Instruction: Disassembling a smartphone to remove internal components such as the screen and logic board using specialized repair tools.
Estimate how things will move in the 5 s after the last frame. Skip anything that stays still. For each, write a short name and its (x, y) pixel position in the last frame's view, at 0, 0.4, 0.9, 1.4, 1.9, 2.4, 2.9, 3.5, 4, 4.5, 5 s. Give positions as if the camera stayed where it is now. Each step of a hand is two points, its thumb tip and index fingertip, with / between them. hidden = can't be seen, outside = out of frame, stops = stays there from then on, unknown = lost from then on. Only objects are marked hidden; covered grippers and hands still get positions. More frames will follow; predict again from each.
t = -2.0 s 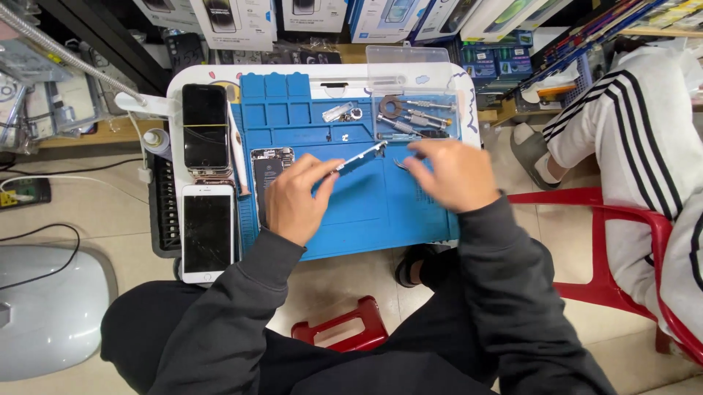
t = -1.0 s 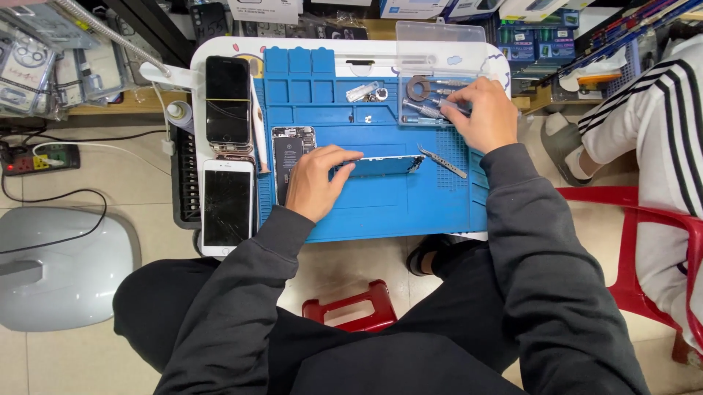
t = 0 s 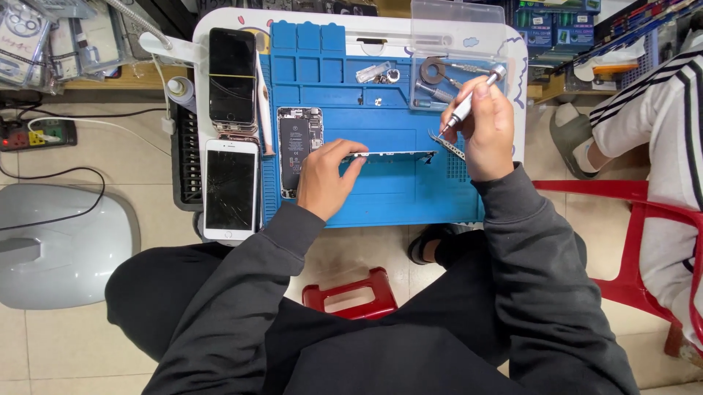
white phone screen assembly: (392, 156) (398, 151) (383, 148) stops
silver precision screwdriver: (467, 104) (483, 100) (475, 114) (448, 129) (444, 127) (442, 128) (436, 131) (429, 132) stops
left hand: (358, 157)/(368, 150) (381, 152)/(383, 144) (363, 149)/(368, 146) stops
right hand: (482, 84)/(455, 100) (452, 102)/(462, 94) (439, 118)/(445, 113) (422, 128)/(426, 125) (418, 131)/(423, 129) (417, 131)/(421, 128) (413, 135)/(423, 119) (419, 123)/(417, 102) (423, 123)/(415, 105) (427, 123)/(416, 106) (418, 127)/(411, 115)

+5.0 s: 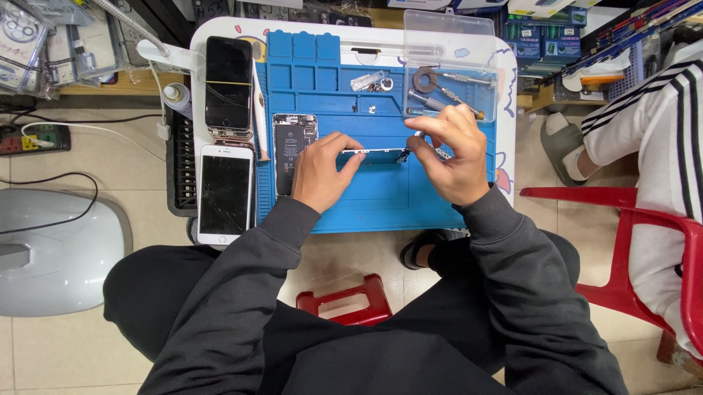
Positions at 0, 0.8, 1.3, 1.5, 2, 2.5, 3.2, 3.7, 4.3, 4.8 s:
silver precision screwdriver: (416, 138) (418, 138) (418, 138) (417, 138) (420, 133) (422, 132) (422, 131) (422, 132) (428, 125) (415, 128)
right hand: (411, 133)/(404, 121) (426, 130)/(410, 117) (423, 128)/(412, 111) (421, 132)/(411, 111) (410, 146)/(422, 98) (411, 145)/(425, 96) (410, 144)/(427, 96) (410, 144)/(425, 97) (407, 139)/(444, 86) (394, 140)/(441, 90)

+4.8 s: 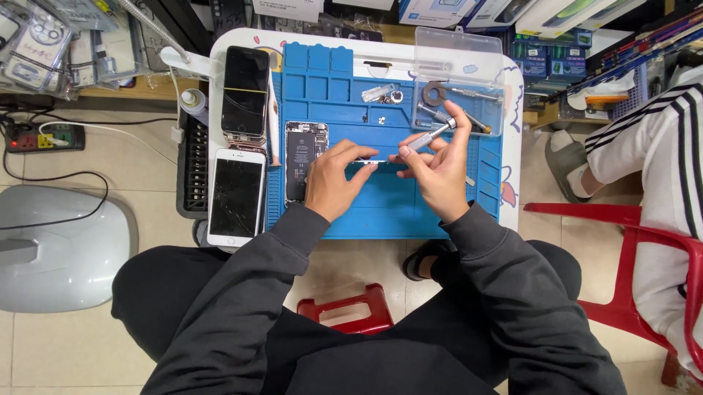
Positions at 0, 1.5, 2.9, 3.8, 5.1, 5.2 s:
silver precision screwdriver: (424, 139) (400, 183) (483, 135) (471, 105) (462, 112) (462, 112)
left hand: (372, 164)/(377, 153) (357, 188)/(364, 157) (357, 182)/(363, 157) (365, 188)/(361, 160) (350, 190)/(363, 157) (350, 190)/(364, 158)
right hand: (403, 150)/(450, 104) (379, 186)/(407, 173) (478, 119)/(496, 134) (467, 105)/(470, 100) (457, 175)/(464, 176) (455, 173)/(464, 167)

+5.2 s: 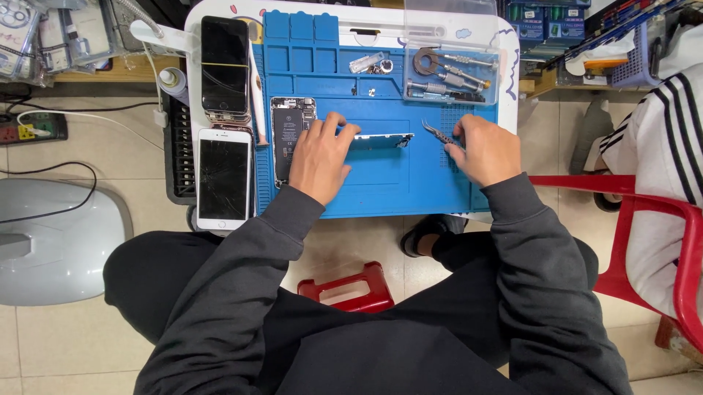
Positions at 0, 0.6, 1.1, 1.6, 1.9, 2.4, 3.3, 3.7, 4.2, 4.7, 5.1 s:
curved metal tweezers: (445, 138) (465, 161) (400, 205) (390, 205) (391, 205) (389, 207) (381, 237) (385, 218) (382, 231) (435, 173) (437, 184)
right hand: (449, 146)/(458, 139) (458, 163)/(456, 159) (385, 205)/(378, 203) (377, 203)/(373, 205) (378, 204)/(375, 206) (376, 206)/(373, 207) (367, 245)/(366, 249) (372, 221)/(373, 220) (370, 238)/(365, 240) (423, 174)/(416, 162) (424, 178)/(412, 181)

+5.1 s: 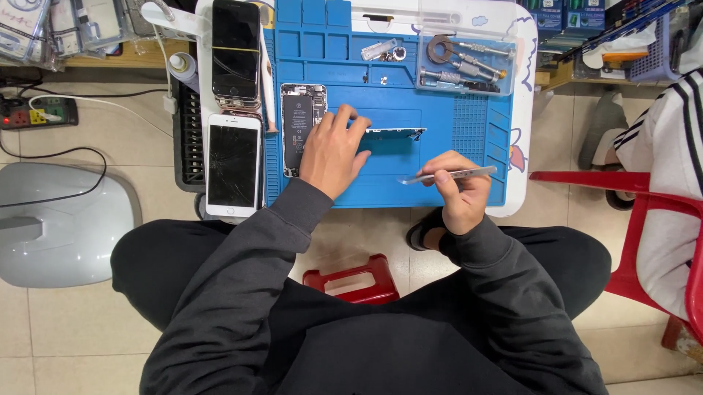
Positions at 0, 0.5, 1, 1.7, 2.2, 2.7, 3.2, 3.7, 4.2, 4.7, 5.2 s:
curved metal tweezers: (450, 174) (387, 198) (389, 199) (390, 200) (395, 198) (399, 197) (472, 96) (394, 18) (390, 35) (390, 32) (499, 8)
left hand: (364, 152)/(366, 126) (354, 138)/(363, 129) (353, 138)/(364, 129) (355, 135)/(366, 130) (355, 136)/(366, 128) (357, 136)/(369, 129) (359, 133)/(371, 129) (357, 133)/(370, 132) (357, 135)/(369, 131) (359, 131)/(373, 126) (352, 127)/(373, 120)
right hand: (437, 169)/(424, 171) (383, 209)/(389, 196) (384, 205)/(392, 197) (389, 205)/(386, 196) (391, 207)/(397, 197) (396, 202)/(403, 195) (453, 97)/(436, 118) (395, 27)/(393, 20) (396, 38)/(399, 26) (395, 27)/(396, 19) outside

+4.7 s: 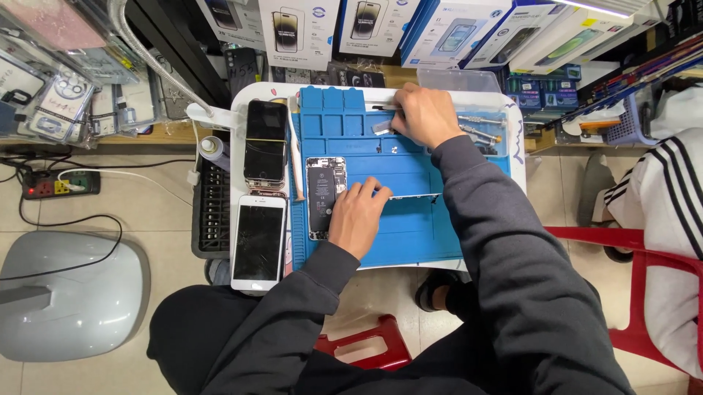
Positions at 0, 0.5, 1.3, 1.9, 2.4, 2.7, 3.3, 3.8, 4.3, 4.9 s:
curved metal tweezers: (395, 118) (489, 103) (513, 190) (470, 213) (426, 237) (423, 229) (417, 226) (411, 226) (416, 228) (524, 201)
right hand: (400, 114)/(401, 108) (476, 96)/(470, 94) (509, 192)/(510, 188) (523, 196)/(495, 188) (411, 234)/(410, 232) (408, 226)/(412, 223) (397, 226)/(398, 224) (392, 223)/(392, 222) (398, 224)/(397, 224) (512, 194)/(515, 192)

